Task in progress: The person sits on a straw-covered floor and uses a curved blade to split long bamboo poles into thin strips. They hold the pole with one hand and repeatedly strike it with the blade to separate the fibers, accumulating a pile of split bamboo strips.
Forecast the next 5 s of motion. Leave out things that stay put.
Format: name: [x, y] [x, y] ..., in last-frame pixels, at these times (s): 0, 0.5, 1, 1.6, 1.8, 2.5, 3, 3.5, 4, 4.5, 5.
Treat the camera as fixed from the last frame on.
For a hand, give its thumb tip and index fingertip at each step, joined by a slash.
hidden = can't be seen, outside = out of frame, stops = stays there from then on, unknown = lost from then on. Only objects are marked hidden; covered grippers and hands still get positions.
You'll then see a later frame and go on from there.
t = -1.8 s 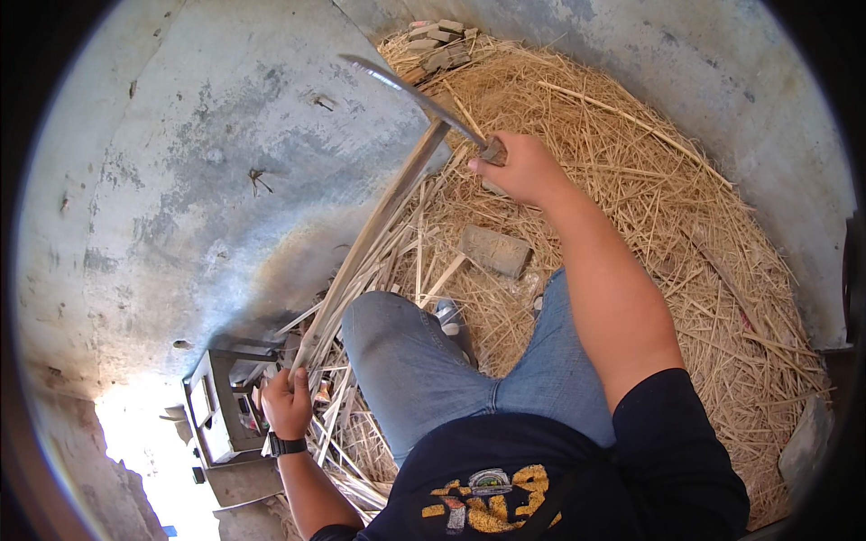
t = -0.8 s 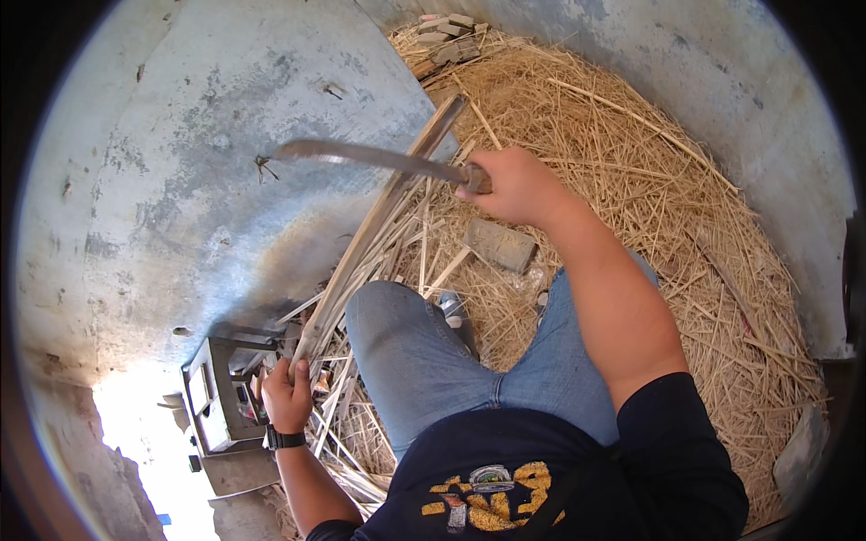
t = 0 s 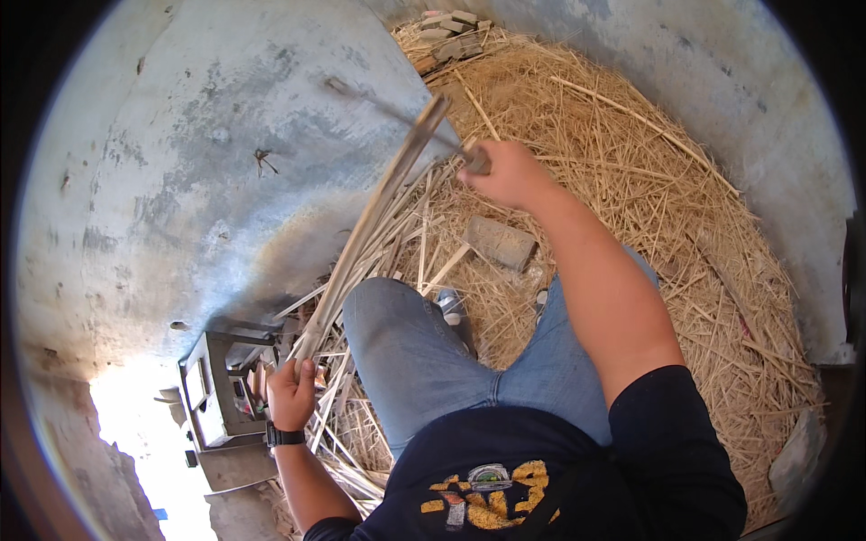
curved machete with wooden handle: [419, 127] [436, 109] [513, 97] [385, 186] [414, 123] [406, 141] [378, 216] [373, 228] [410, 127] [407, 142] [516, 105]
long split bamboo strip: [360, 235] [358, 231] [361, 228] [371, 223] [368, 223] [368, 214] [367, 207] [382, 223] [360, 211] [358, 219] [349, 229]
right hand: [463, 183]/[471, 169] [475, 169]/[486, 157] [494, 132]/[514, 135] [465, 202]/[471, 186] [472, 183]/[484, 170] [461, 192]/[477, 180] [463, 212]/[461, 197] [452, 218]/[460, 204] [459, 189]/[468, 175] [470, 195]/[468, 183] [504, 145]/[516, 147]

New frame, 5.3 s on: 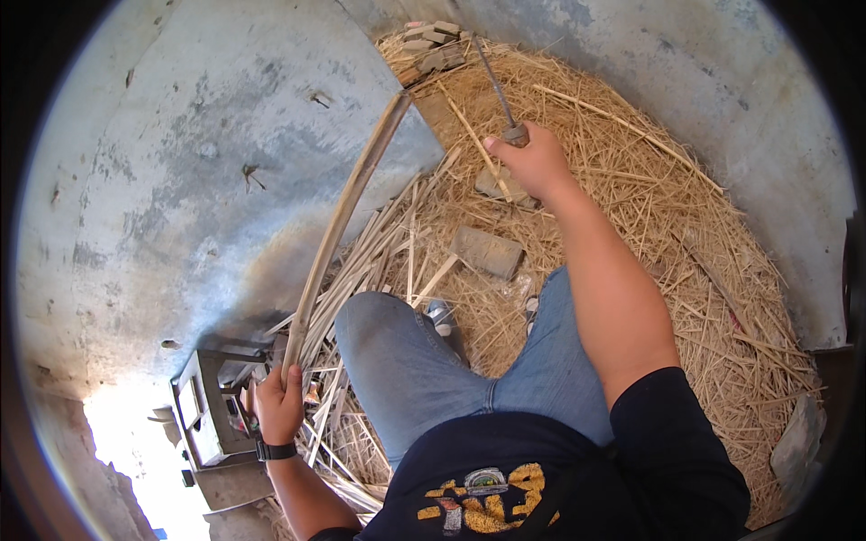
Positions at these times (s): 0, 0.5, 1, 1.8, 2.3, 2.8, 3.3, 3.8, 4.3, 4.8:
curved machete with wooden handle: [503, 101] [379, 184] [384, 174] [484, 106] [483, 103] [488, 105] [504, 103] [474, 113] [472, 93] [476, 83]
long split bamboo strip: [333, 235] [360, 233] [399, 242] [363, 195] [338, 220] [313, 235] [323, 234] [348, 187] [351, 173] [364, 166]
left hand: [296, 365]/[294, 383] [308, 356]/[300, 373] [336, 353]/[324, 364] [264, 326]/[258, 316] [203, 313]/[213, 274] [210, 291]/[214, 269] [293, 224]/[294, 213] [338, 172]/[340, 167] [357, 166]/[356, 157] [369, 156]/[369, 148]
right hand: [489, 144]/[507, 150] [431, 233]/[441, 218] [408, 247]/[402, 243] [454, 150]/[443, 158] [453, 149]/[440, 158] [466, 152]/[476, 161] [500, 143]/[507, 138] [494, 153]/[514, 140] [496, 147]/[506, 141] [499, 143]/[509, 140]

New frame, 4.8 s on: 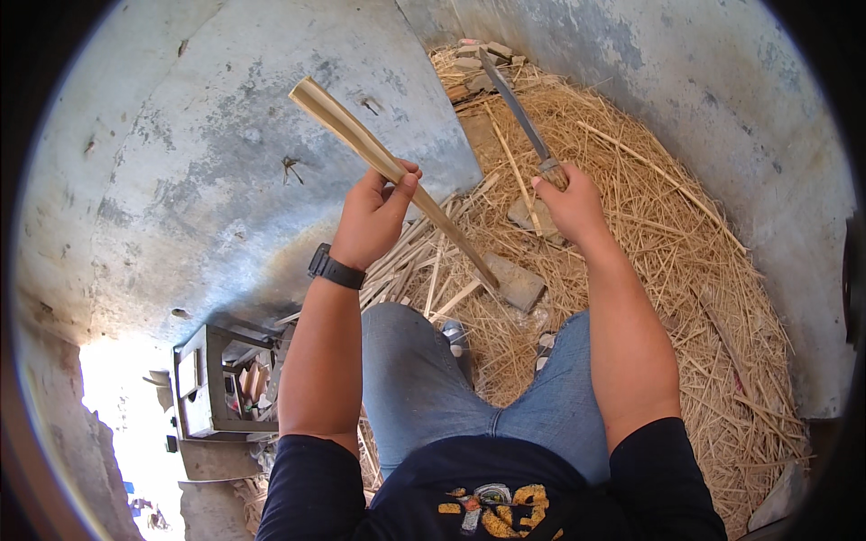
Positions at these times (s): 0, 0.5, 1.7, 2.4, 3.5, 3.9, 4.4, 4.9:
curved machete with wooden handle: [524, 119] [523, 128] [440, 232] [447, 248] [414, 230] [403, 233] [441, 241] [458, 246]
long split bamboo strip: [406, 185] [397, 199] [374, 194] [371, 204] [371, 214] [371, 210] [378, 206] [382, 202]
left hand: [413, 177]/[413, 168] [296, 111]/[289, 87] [230, 91]/[264, 106] [218, 117]/[246, 116] [191, 136]/[208, 135] [199, 138]/[226, 135] [227, 108]/[235, 119] [226, 112]/[250, 108]
right hand: [538, 182]/[547, 180] [534, 183]/[545, 179] [453, 292]/[467, 277] [452, 299]/[463, 291] [432, 299]/[447, 280] [427, 303]/[439, 282] [449, 302]/[462, 290] [472, 290]/[479, 276]

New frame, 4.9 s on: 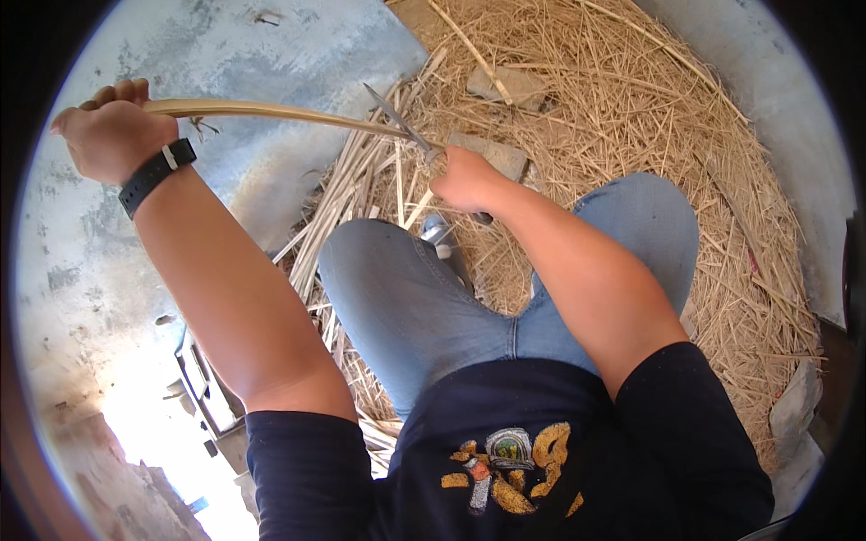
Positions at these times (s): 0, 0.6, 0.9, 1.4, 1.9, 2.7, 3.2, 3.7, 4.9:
curved machete with wooden handle: [410, 133] [401, 118] [399, 116] [417, 126] [394, 127] [443, 142] [436, 144] [423, 154] [382, 151]
long split bamboo strip: [291, 112] [292, 104] [291, 109] [294, 121] [288, 137] [303, 139] [304, 128] [305, 139] [306, 142]
left hand: [74, 125]/[99, 100] [84, 116]/[95, 103] [76, 117]/[88, 128] [66, 156]/[86, 179] [52, 198]/[80, 208] [64, 190]/[85, 208] [73, 159]/[90, 173] [79, 180]/[100, 169] [86, 170]/[105, 162]
right hand: [440, 181]/[445, 162] [423, 187]/[427, 164] [419, 181]/[421, 160] [434, 183]/[439, 162] [437, 180]/[434, 155] [448, 193]/[454, 180] [445, 196]/[450, 177] [427, 199]/[435, 186] [402, 204]/[409, 185]

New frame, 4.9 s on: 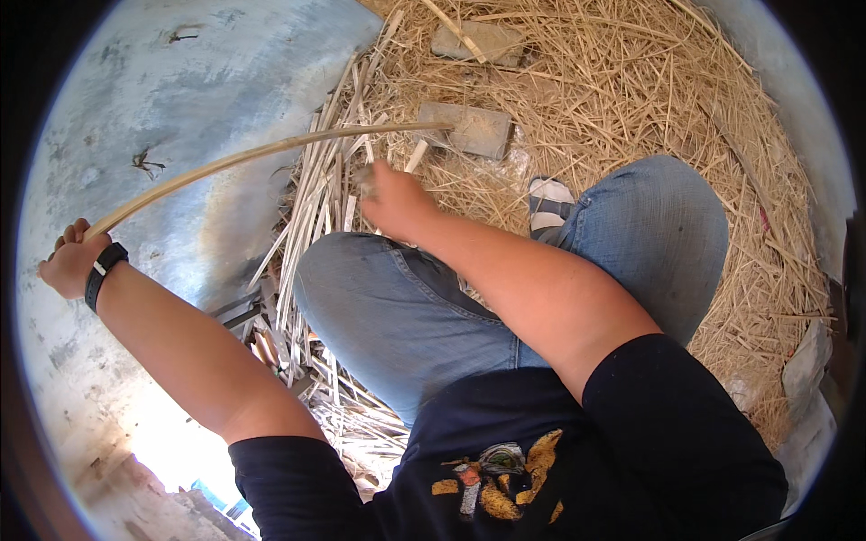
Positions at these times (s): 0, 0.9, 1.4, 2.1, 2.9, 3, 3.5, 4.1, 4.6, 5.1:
curved machete with wooden handle: [344, 146] [382, 129] [398, 120] [319, 139] [306, 104] [350, 103] [411, 128] [422, 125] [325, 135] [368, 138]
long split bamboo strip: [260, 151] [252, 160] [242, 156] [250, 159] [227, 128] [232, 131] [245, 143] [251, 160] stops
left hand: [47, 263]/[62, 246] [44, 281]/[62, 277] unknown
right hand: [376, 202]/[381, 177] [394, 190]/[402, 174] [403, 185]/[411, 168] [372, 198]/[378, 178] [361, 166]/[363, 144] [387, 174]/[391, 157] [425, 183]/[433, 165] [425, 188]/[434, 177] [365, 189]/[365, 168] [392, 188]/[396, 172]

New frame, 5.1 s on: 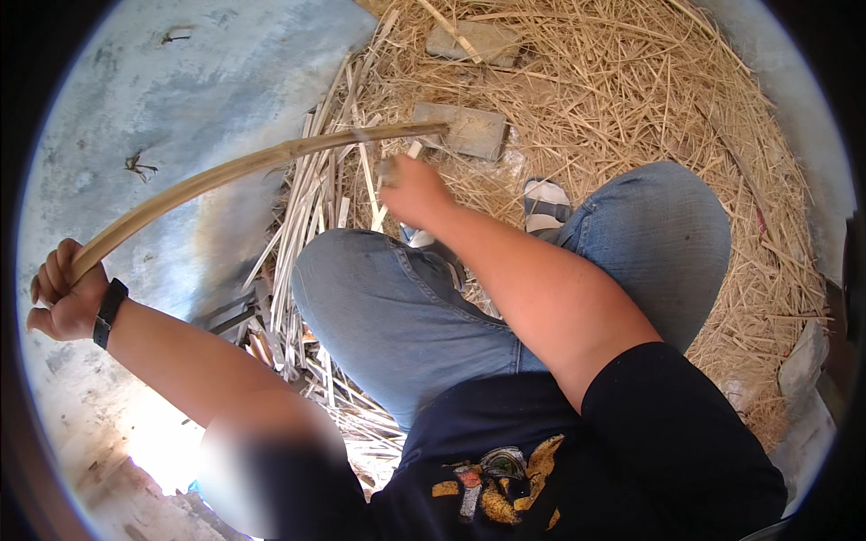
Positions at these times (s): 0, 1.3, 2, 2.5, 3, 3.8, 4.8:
curved machete with wooden handle: [363, 138] [387, 148] [412, 138] [421, 138] [367, 136] [421, 127] [394, 152]
long split bamboo strip: [244, 165] [251, 162] [260, 172] stops
right hand: [386, 189]/[390, 173] [403, 200]/[409, 183] [416, 192]/[426, 175] [422, 194]/[431, 181] [381, 195]/[385, 177] [421, 190]/[426, 174] [414, 198]/[416, 181]

